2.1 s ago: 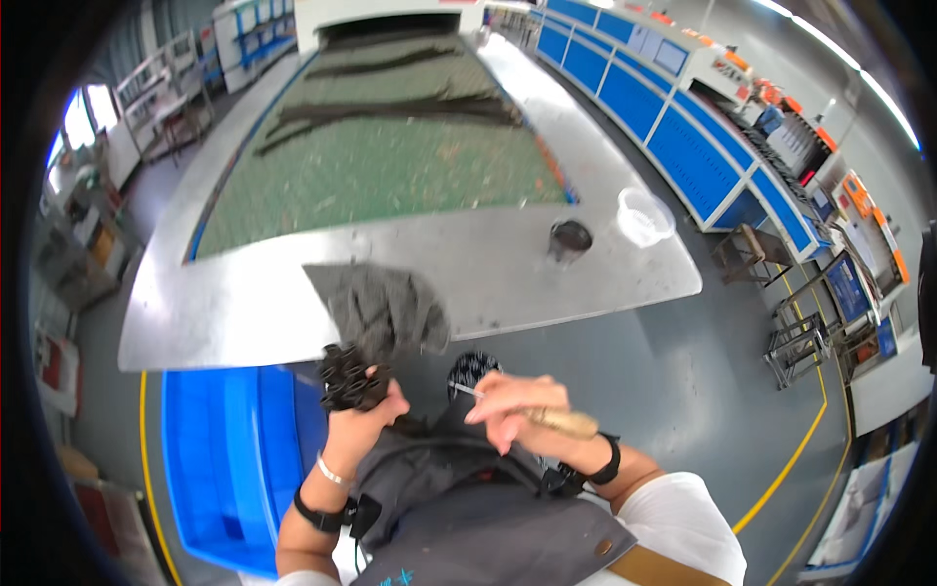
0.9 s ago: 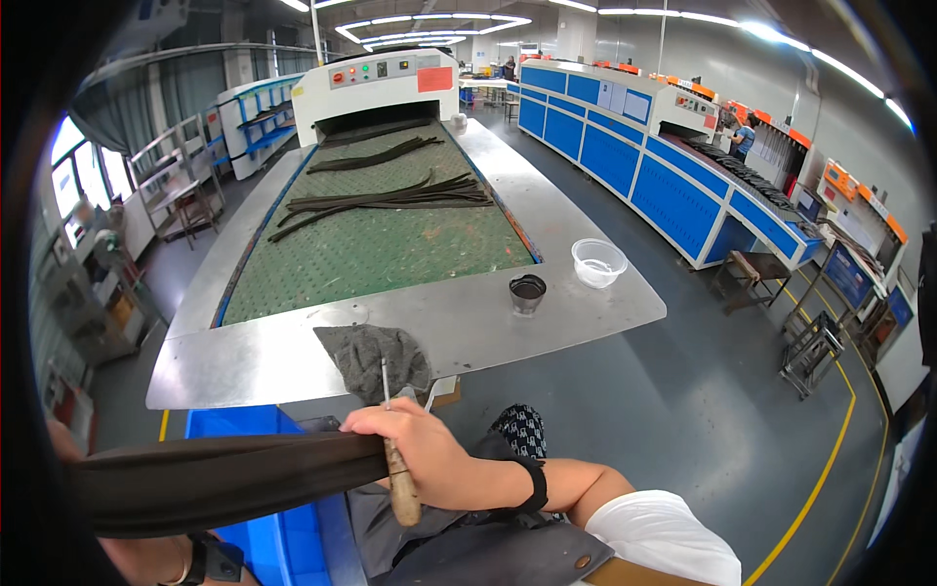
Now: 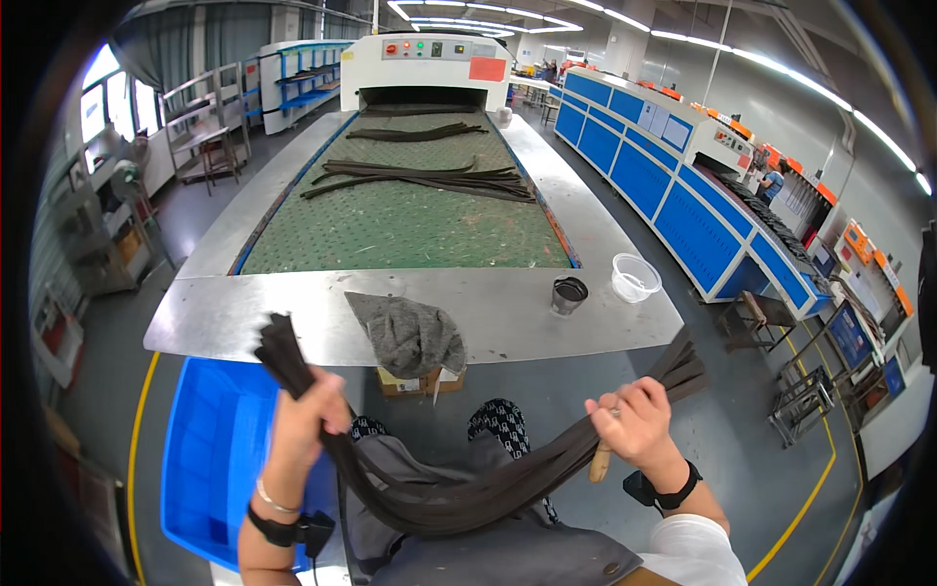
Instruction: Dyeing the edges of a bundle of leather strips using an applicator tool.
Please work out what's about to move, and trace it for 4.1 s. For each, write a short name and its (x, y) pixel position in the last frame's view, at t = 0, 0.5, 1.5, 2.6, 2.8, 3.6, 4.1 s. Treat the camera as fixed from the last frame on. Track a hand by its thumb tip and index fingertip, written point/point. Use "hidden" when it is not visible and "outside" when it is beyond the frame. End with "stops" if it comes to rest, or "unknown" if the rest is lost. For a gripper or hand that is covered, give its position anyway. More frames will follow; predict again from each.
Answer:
bundle of dark brown leather strips: (461, 505) (483, 500) (457, 433) (537, 453) (610, 397) (564, 393) (471, 402)
wooden-handled metal applicator awl: (602, 454) (572, 440) (680, 425) (575, 433) (545, 431) (516, 411) (591, 475)
left hand: (336, 380)/(326, 393) (475, 450)/(469, 440) (262, 363)/(255, 371) (494, 451)/(491, 412) (533, 484)/(543, 429) (517, 446)/(520, 419) (485, 433)/(480, 424)
right hand: (598, 403)/(606, 411) (565, 393)/(567, 411) (665, 366)/(684, 383) (582, 411)/(579, 420) (557, 419)/(554, 423) (529, 409)/(533, 410) (538, 478)/(568, 460)

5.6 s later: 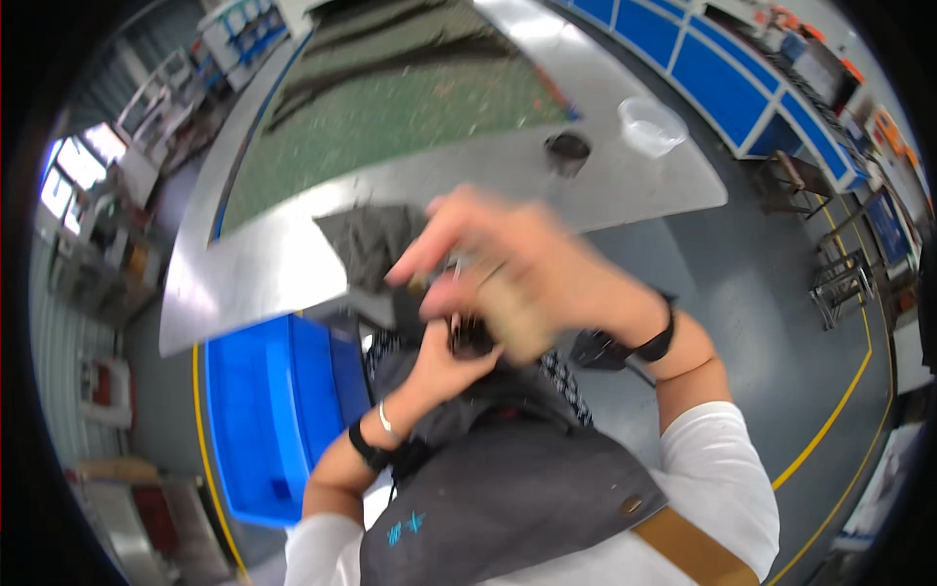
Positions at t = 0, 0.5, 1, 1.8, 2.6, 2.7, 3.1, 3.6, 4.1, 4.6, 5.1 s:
bundle of dark brown leather strips: (468, 334) (487, 331) (452, 334) (441, 345) (458, 349) (461, 350) (467, 339) (469, 342) (460, 357) (481, 331) (462, 330)
wooden-handled metal applicator awl: (498, 300) (575, 303) (531, 342) (500, 357) (504, 363) (515, 356) (578, 289) (556, 341) (491, 383) (551, 355) (623, 247)
left hand: (503, 342)/(492, 316) (501, 350)/(493, 331) (499, 347)/(486, 333) (511, 377)/(504, 331) (510, 379)/(503, 350) (512, 381)/(505, 353) (504, 366)/(490, 349) (506, 363)/(502, 336) (512, 371)/(508, 333) (507, 349)/(501, 327) (495, 349)/(481, 340)
right hand: (442, 295)/(436, 267) (510, 300)/(522, 284) (500, 326)/(489, 315) (467, 355)/(469, 345) (490, 362)/(473, 350) (485, 366)/(475, 352) (504, 296)/(537, 252) (482, 356)/(503, 324) (471, 427)/(453, 366) (502, 421)/(477, 340) (612, 272)/(562, 193)

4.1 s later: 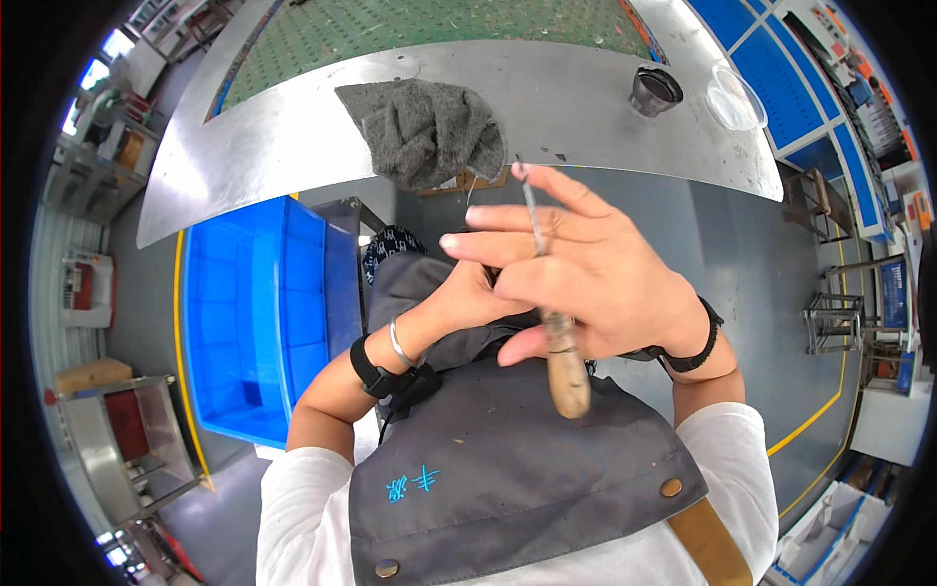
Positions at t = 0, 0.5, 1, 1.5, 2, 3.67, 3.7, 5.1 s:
bundle of dark brown leather strips: (492, 272) (520, 248) (499, 243) (475, 256) (467, 251) (435, 256) (435, 257) (446, 268)
wooden-handled metal applicator awl: (556, 319) (655, 309) (755, 219) (752, 106) (711, 85) (695, 195) (694, 196) (689, 215)
left hand: (548, 301)/(553, 258) (545, 275)/(543, 249) (532, 272)/(518, 258) (496, 312)/(500, 265) (503, 291)/(494, 265) (491, 281)/(486, 259) (490, 280)/(486, 258) (496, 290)/(484, 261)
right hand: (516, 365)/(519, 290) (568, 371)/(574, 268) (746, 242)/(693, 133) (720, 85)/(715, 92) (678, 78)/(685, 91) (674, 188)/(664, 194) (669, 189)/(660, 196) (626, 213)/(645, 220)

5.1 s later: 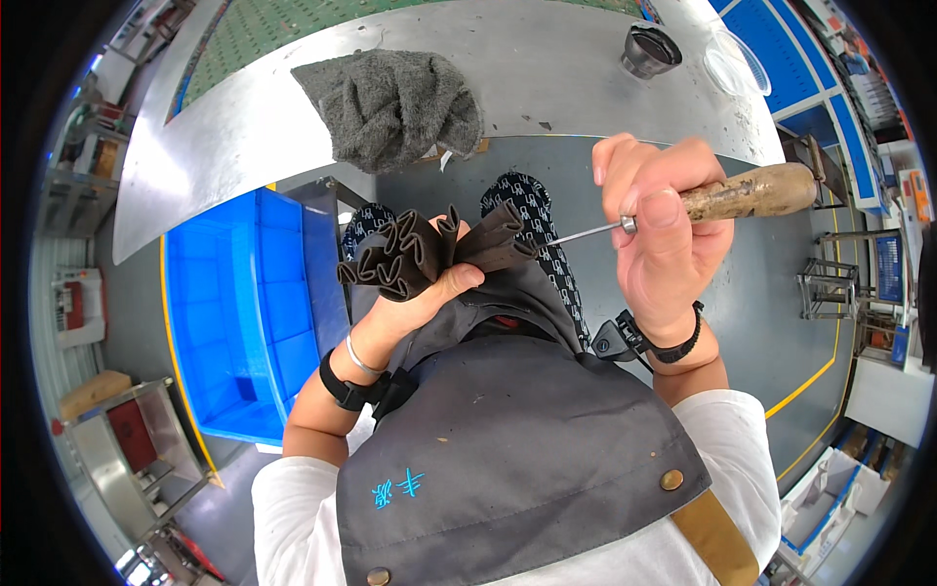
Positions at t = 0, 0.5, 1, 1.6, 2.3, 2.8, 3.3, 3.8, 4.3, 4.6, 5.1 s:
bundle of dark brown leather strips: (422, 255) (425, 254) (419, 255) (448, 318) (443, 304) (438, 307) (434, 304) (423, 285) (427, 283) (426, 281) (442, 280)
wooden-handled metal applicator awl: (700, 205) (709, 230) (708, 224) (703, 217) (683, 223) (686, 228) (714, 214) (730, 64) (717, 60) (751, 98) (679, 173)
left hand: (477, 276)/(463, 243) (478, 278)/(465, 239) (474, 271)/(458, 244) (480, 261)/(477, 249) (480, 260)/(476, 247) (475, 263)/(470, 250) (465, 259)/(469, 248) (463, 248)/(458, 253) (473, 257)/(464, 246) (463, 243)/(459, 250) (479, 254)/(468, 233)
right hand: (623, 202)/(645, 209) (630, 229)/(659, 223) (638, 212)/(661, 218) (654, 203)/(660, 213) (609, 216)/(635, 220) (613, 217)/(641, 221) (670, 194)/(678, 194) (699, 48)/(701, 57) (683, 45)/(690, 53) (733, 77)/(716, 75) (664, 177)/(639, 165)

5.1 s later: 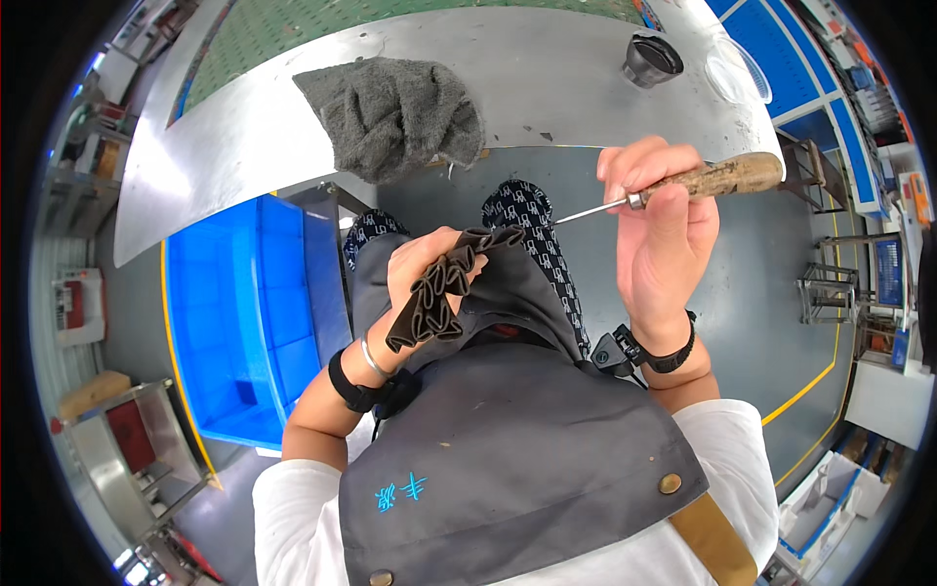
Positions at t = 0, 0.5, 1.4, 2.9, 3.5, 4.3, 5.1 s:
bundle of dark brown leather strips: (442, 290) (440, 292) (439, 292) (427, 288) (449, 280) (466, 286) (467, 287)
wooden-handled metal applicator awl: (679, 188) (665, 210) (671, 222) (704, 54) (709, 132) (659, 197) (668, 206)
left hand: (479, 263)/(468, 243) (476, 264)/(466, 249) (479, 267)/(467, 247) (471, 263)/(461, 258) (487, 270)/(476, 245) (490, 265)/(484, 252) (491, 269)/(487, 250)
right hand: (664, 192)/(640, 179) (603, 221)/(607, 201) (593, 237)/(606, 218) (667, 44)/(674, 55) (703, 116)/(673, 121) (595, 213)/(601, 191) (604, 220)/(611, 194)

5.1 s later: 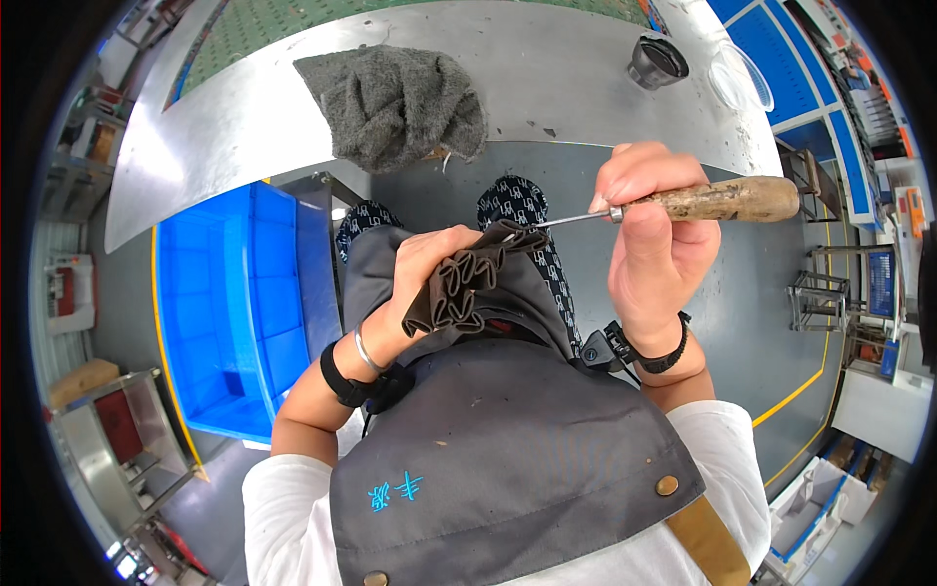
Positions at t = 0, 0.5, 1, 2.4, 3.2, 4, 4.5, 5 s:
bundle of dark brown leather strips: (464, 280) (458, 280) (465, 288) (477, 290) (420, 229) (432, 234) (442, 237) (409, 228)
wooden-handled metal applicator awl: (676, 207) (682, 229) (682, 246) (668, 221) (660, 193) (661, 214) (694, 207) (755, 87)
left hand: (489, 263)/(486, 244) (484, 262)/(481, 243) (485, 261)/(484, 240) (493, 283)/(483, 244) (457, 273)/(457, 249) (468, 273)/(460, 277) (479, 270)/(464, 269) (462, 241)/(455, 243)
right hand: (612, 216)/(620, 191) (596, 245)/(615, 216) (581, 258)/(615, 223) (590, 227)/(608, 210) (581, 213)/(589, 189) (560, 239)/(584, 211) (618, 213)/(638, 191) (733, 65)/(724, 69)

